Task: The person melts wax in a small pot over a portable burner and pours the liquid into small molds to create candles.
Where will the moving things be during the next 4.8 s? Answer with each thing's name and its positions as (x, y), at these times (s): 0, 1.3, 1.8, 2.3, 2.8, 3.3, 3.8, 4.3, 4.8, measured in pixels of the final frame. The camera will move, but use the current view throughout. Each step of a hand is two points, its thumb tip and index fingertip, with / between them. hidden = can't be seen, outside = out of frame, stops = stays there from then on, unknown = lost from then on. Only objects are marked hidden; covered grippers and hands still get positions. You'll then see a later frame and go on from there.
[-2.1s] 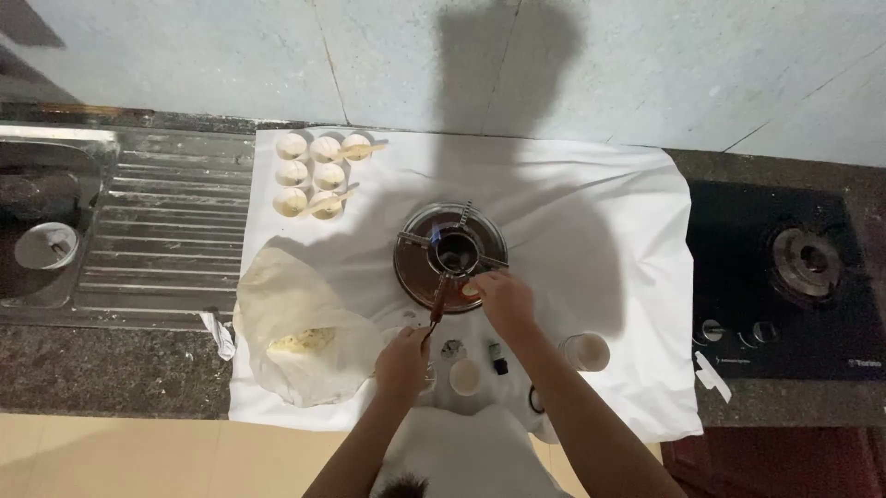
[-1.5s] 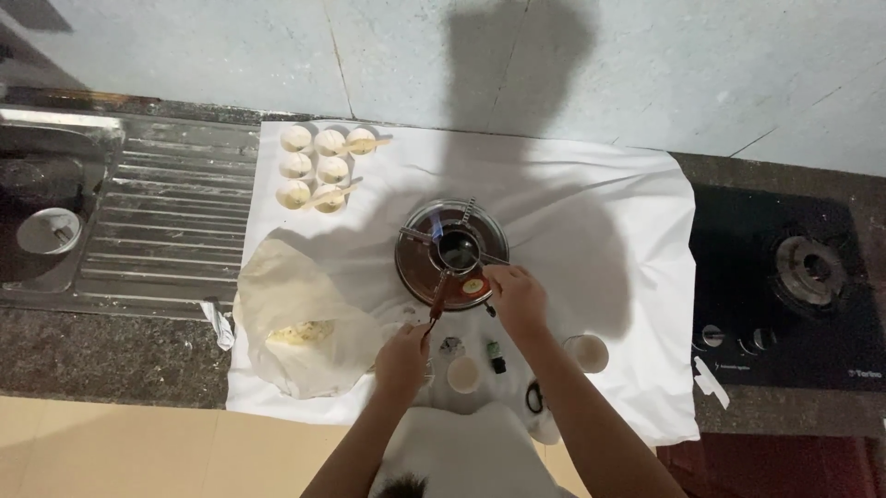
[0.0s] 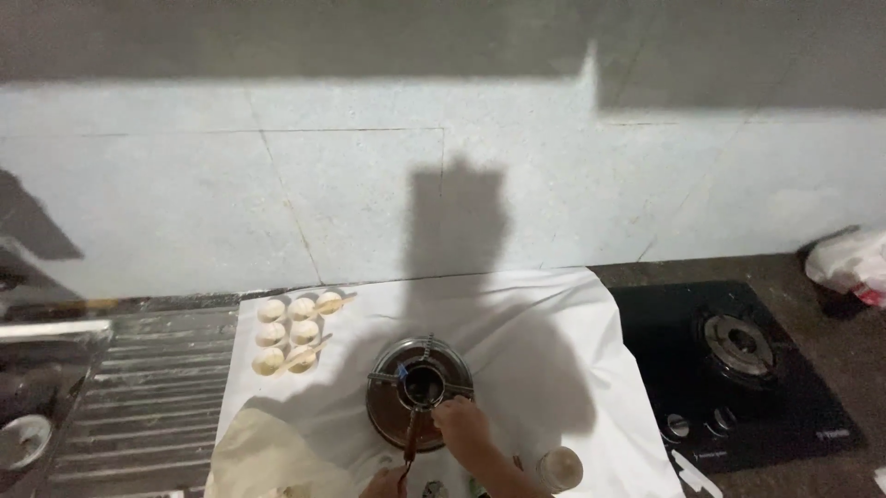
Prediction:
right hand: (442, 420)/(445, 429) (441, 413)/(441, 410) (446, 415)/(445, 412) (456, 408)/(451, 401) (451, 414)/(446, 408) (445, 415)/(444, 413) (456, 418)/(450, 414) (446, 408)/(447, 407) (448, 411)/(446, 413)

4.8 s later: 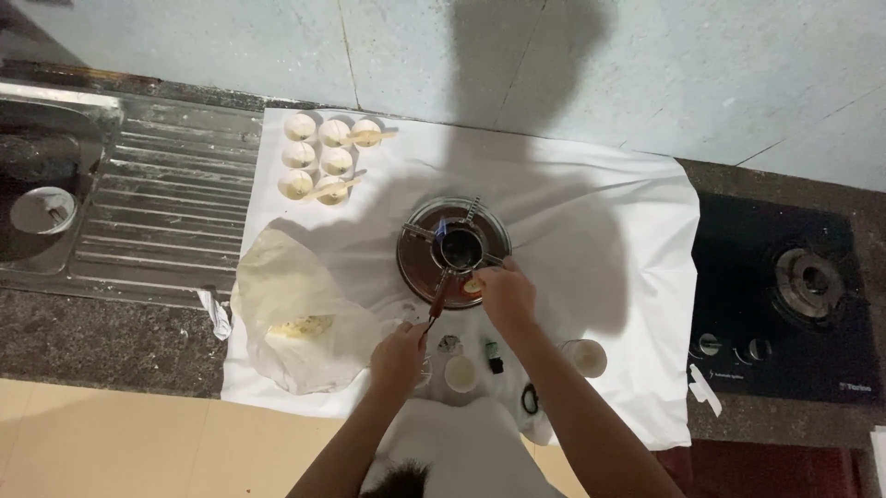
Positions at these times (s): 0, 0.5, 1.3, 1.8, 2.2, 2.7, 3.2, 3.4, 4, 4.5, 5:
small metal spoon: (468, 267) (471, 268) (481, 262) (481, 260) (470, 254) (478, 248) (490, 250) (494, 254) (495, 245) (496, 246) (483, 259)
right hand: (480, 283)/(477, 283) (479, 285)/(482, 286) (499, 271)/(500, 269) (494, 268)/(495, 267) (478, 244)/(483, 244) (494, 227)/(496, 229) (515, 239)/(513, 241) (509, 247)/(509, 247) (516, 228)/(514, 228) (512, 239)/(512, 241) (492, 260)/(492, 257)

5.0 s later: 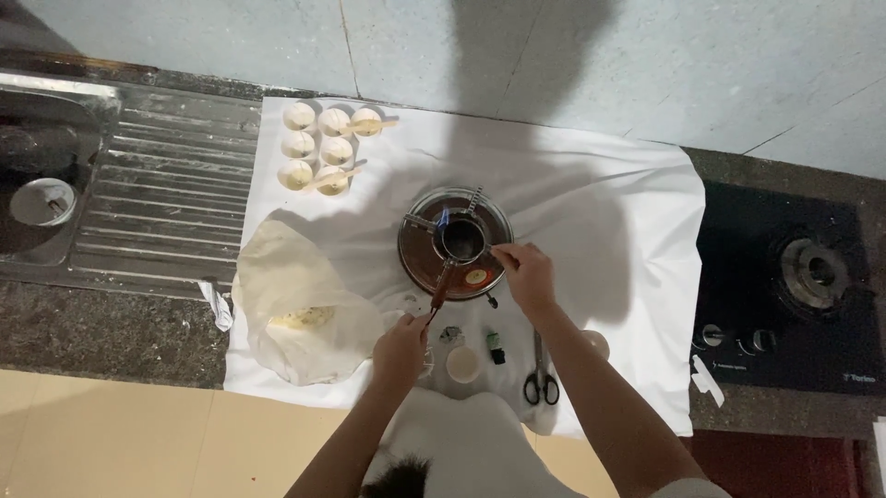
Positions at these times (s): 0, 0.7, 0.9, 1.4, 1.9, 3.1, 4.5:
right hand: (494, 250)/(495, 248) (498, 244)/(501, 238) (489, 241)/(491, 241) (493, 248)/(498, 248) (516, 240)/(520, 241) (504, 233)/(509, 237) (508, 237)/(515, 240)

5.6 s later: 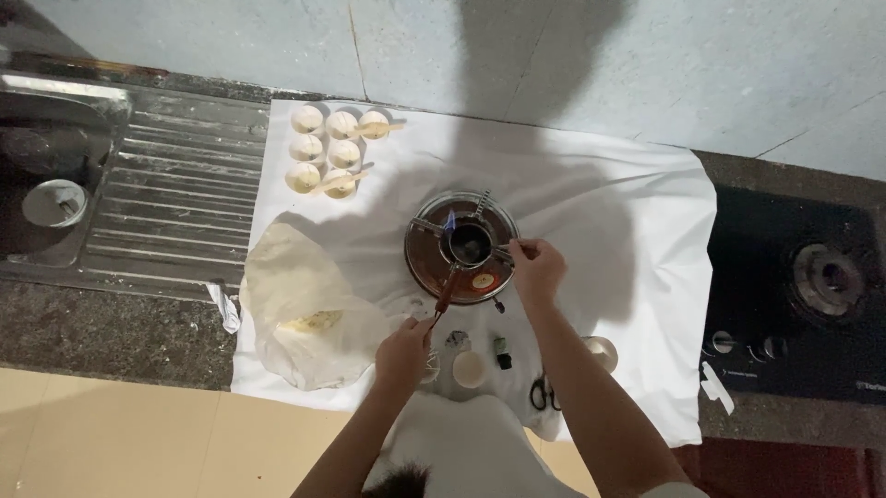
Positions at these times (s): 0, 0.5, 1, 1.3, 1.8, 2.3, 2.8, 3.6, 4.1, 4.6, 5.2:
small metal spoon: (498, 246) (484, 257) (486, 251) (479, 261) (481, 257) (487, 270) (481, 271) (498, 279) (513, 280) (546, 361) (534, 354)
left hand: (427, 334)/(430, 324) (427, 335)/(430, 324) (426, 334)/(429, 324) (424, 332)/(424, 324) (422, 332)/(425, 320) (425, 338)/(425, 324) (426, 339)/(427, 324) (424, 354)/(423, 329) (408, 407)/(411, 383) (403, 421)/(409, 400) (404, 424)/(409, 405)
right hand: (513, 242)/(518, 246) (491, 252)/(495, 250) (492, 248)/(495, 248) (486, 260)/(489, 258) (489, 257)/(493, 258) (498, 287)/(496, 284) (487, 278)/(487, 275) (504, 284)/(506, 285) (521, 285)/(526, 295) (541, 388)/(544, 381) (526, 381)/(528, 381)

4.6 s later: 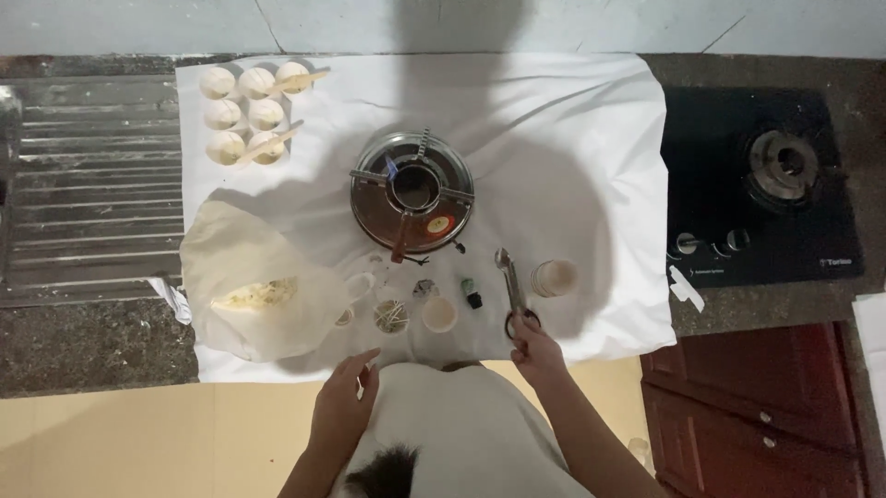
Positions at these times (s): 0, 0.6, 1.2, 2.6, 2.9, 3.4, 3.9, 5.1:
small metal spoon: (508, 288) (495, 283) (486, 281) stops
small dark bottle with green label: (469, 288) (469, 288) (470, 287) (437, 366) (423, 361) (382, 332) (382, 315) (441, 181)
black bottle cap: (473, 300) (473, 300) (475, 299) (450, 360) (437, 355) (492, 290) (475, 303) (473, 304)
left hand: (375, 373)/(378, 352) (376, 375)/(380, 357) (375, 366)/(380, 347) (432, 363)/(427, 385) (413, 379)/(409, 378) (366, 327)/(391, 362) (381, 326)/(388, 305) (317, 414)/(330, 425)
right hand: (514, 319)/(517, 312) (500, 315)/(502, 315) (469, 306)/(483, 293) (454, 366)/(443, 357) (440, 361)/(434, 350) (485, 292)/(493, 284) (468, 313)/(481, 292) (432, 177)/(448, 179)

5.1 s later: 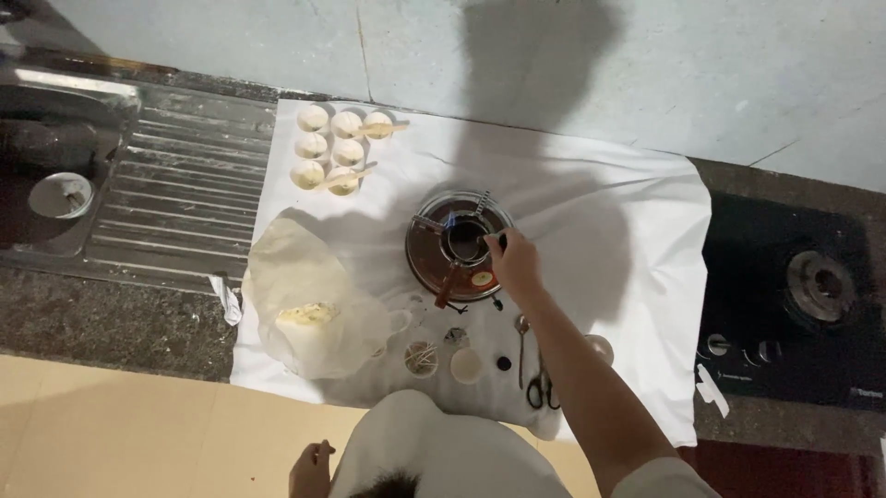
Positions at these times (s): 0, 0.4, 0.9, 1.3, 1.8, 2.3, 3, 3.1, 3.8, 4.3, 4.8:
small dark bottle with green label: (493, 241) (489, 245) (485, 236) (489, 245) (495, 307) (463, 374) (468, 371) (468, 376) (465, 409) (464, 416) (479, 417)
black bottle cap: (504, 362) (504, 362) (504, 362) (504, 362) hidden hidden (486, 371) (482, 376) (479, 411) (476, 417) (491, 419)
left hand: (326, 440)/(336, 454) (332, 451)/(341, 464) (328, 450)/(337, 461) (326, 444)/(336, 453) (436, 345)/(440, 342) (477, 381)/(472, 382) (471, 384)/(468, 364) (470, 389)/(473, 368) (478, 425)/(475, 409) (481, 433)/(468, 431) (484, 431)/(487, 404)
right hand: (486, 237)/(499, 240) (479, 240)/(494, 250) (475, 235)/(488, 225) (479, 240)/(487, 243) (505, 290)/(500, 314) (500, 352)/(490, 373) (488, 382)/(490, 362) (484, 384)/(485, 364) (485, 388)/(502, 435) (482, 412)/(497, 434) (488, 404)/(499, 427)

